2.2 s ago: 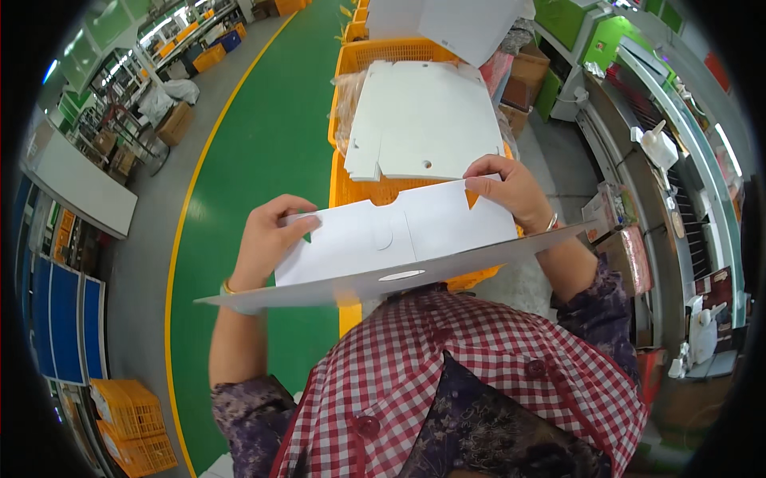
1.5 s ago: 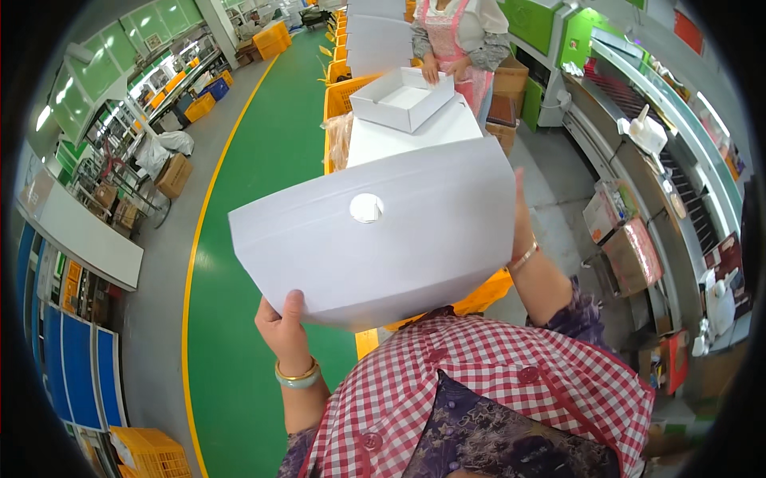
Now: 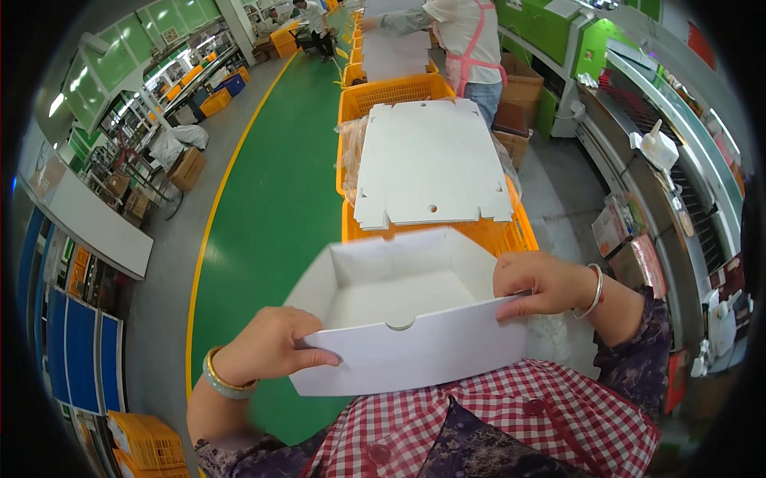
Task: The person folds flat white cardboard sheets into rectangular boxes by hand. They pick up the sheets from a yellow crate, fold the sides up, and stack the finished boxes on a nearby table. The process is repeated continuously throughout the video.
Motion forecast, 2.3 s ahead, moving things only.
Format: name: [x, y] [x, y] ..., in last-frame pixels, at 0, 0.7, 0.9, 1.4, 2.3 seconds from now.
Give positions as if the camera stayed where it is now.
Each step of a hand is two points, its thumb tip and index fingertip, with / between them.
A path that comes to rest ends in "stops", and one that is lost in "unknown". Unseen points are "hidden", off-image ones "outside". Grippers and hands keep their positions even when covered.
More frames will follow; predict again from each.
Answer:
white cardboard box: [405, 308] [399, 258] [400, 256] [396, 250] [404, 246]
left hand: [339, 368]/[311, 353] [388, 335]/[381, 335] [391, 330]/[383, 330] [392, 326]/[385, 325] [399, 319]/[386, 313]
right hand: [503, 321]/[508, 307] [459, 315]/[459, 304] [453, 312]/[456, 302] [452, 305]/[457, 292] [460, 302]/[468, 293]

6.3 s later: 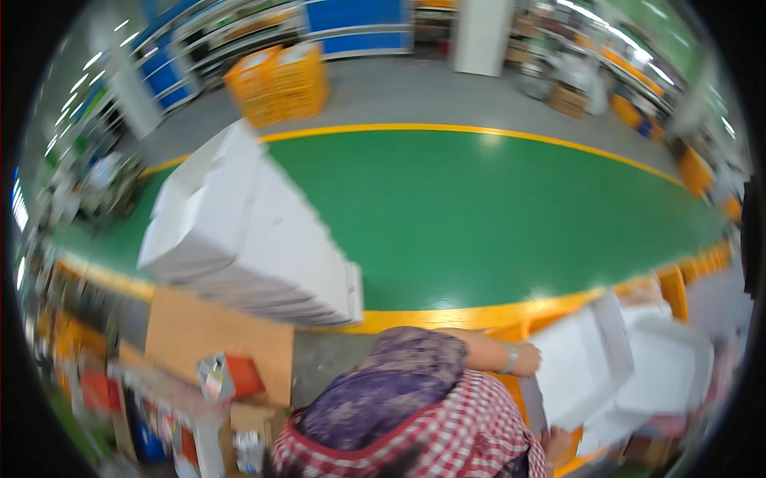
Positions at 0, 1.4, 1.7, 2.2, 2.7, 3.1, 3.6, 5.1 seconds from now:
white cardboard box: [579, 366] [575, 372] [575, 371] [567, 377] [548, 373] [542, 374] stops
left hand: [526, 378]/[524, 371] [521, 431]/[522, 424] [515, 433]/[518, 424] [504, 422]/[514, 420] [491, 423]/[504, 424] stops

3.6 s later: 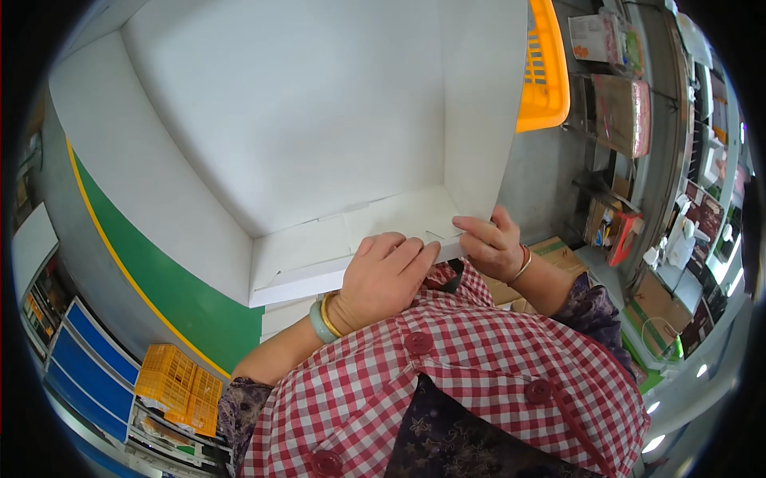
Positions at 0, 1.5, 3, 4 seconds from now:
white cardboard box: [299, 125] [299, 153] [322, 155] [303, 111]
left hand: [422, 267]/[433, 246] [419, 302]/[431, 280] [412, 309]/[434, 288] [406, 237]/[410, 217]
right hand: [465, 240]/[465, 239] [459, 276]/[457, 271] [495, 260]/[486, 246] [461, 253]/[445, 228]

